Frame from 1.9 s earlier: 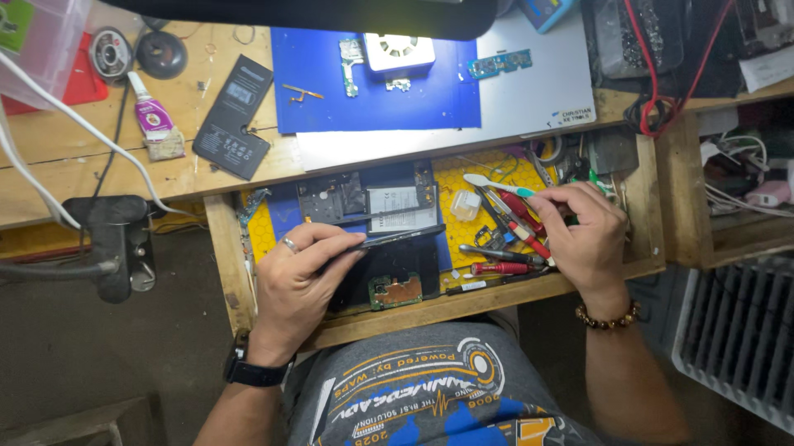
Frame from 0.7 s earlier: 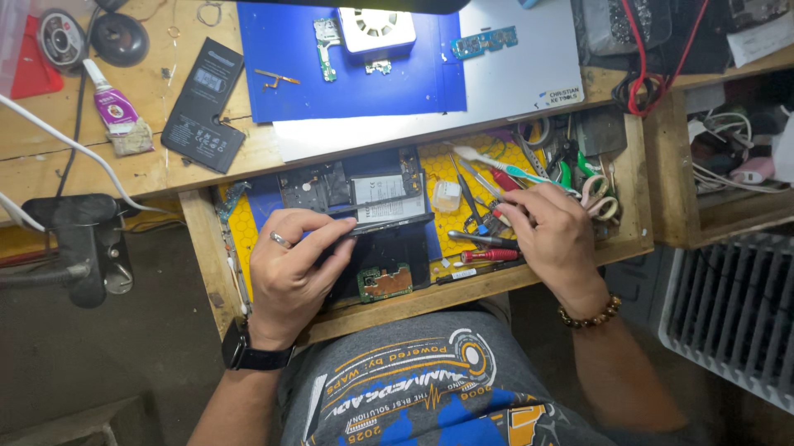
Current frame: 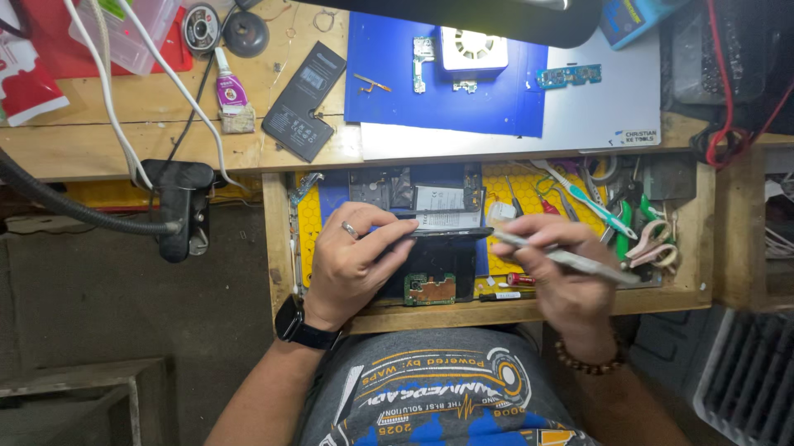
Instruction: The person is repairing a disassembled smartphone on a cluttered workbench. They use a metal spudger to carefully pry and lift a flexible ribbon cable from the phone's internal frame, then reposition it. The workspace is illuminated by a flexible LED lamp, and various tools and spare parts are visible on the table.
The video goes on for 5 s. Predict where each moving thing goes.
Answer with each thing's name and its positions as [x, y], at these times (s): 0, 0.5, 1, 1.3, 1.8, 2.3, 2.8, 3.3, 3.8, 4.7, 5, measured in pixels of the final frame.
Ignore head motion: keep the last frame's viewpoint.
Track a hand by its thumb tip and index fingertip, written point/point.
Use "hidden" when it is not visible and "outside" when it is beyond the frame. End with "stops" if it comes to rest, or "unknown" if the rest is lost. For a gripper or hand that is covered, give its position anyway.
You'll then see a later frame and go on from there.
silver metal spudger knife: [561, 256] [510, 277] [506, 278] [509, 274] [512, 266] [512, 270] [511, 267] [510, 268] [496, 283] [480, 294] [484, 288]
right hand: [526, 251]/[534, 239] [474, 265]/[485, 253] [471, 266]/[479, 254] [473, 268]/[480, 256] [480, 260]/[482, 250] [476, 260]/[476, 248] [476, 260]/[475, 250] [474, 257]/[475, 247] [464, 273]/[465, 257] [459, 272]/[456, 259] [456, 264]/[460, 253]

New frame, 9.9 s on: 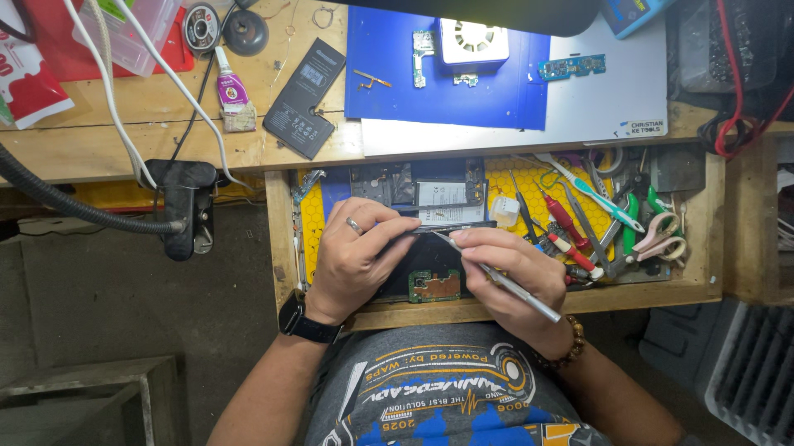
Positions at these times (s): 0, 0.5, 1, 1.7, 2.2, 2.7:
silver metal spudger knife: [499, 278] [509, 263] [488, 287] [480, 295] stops

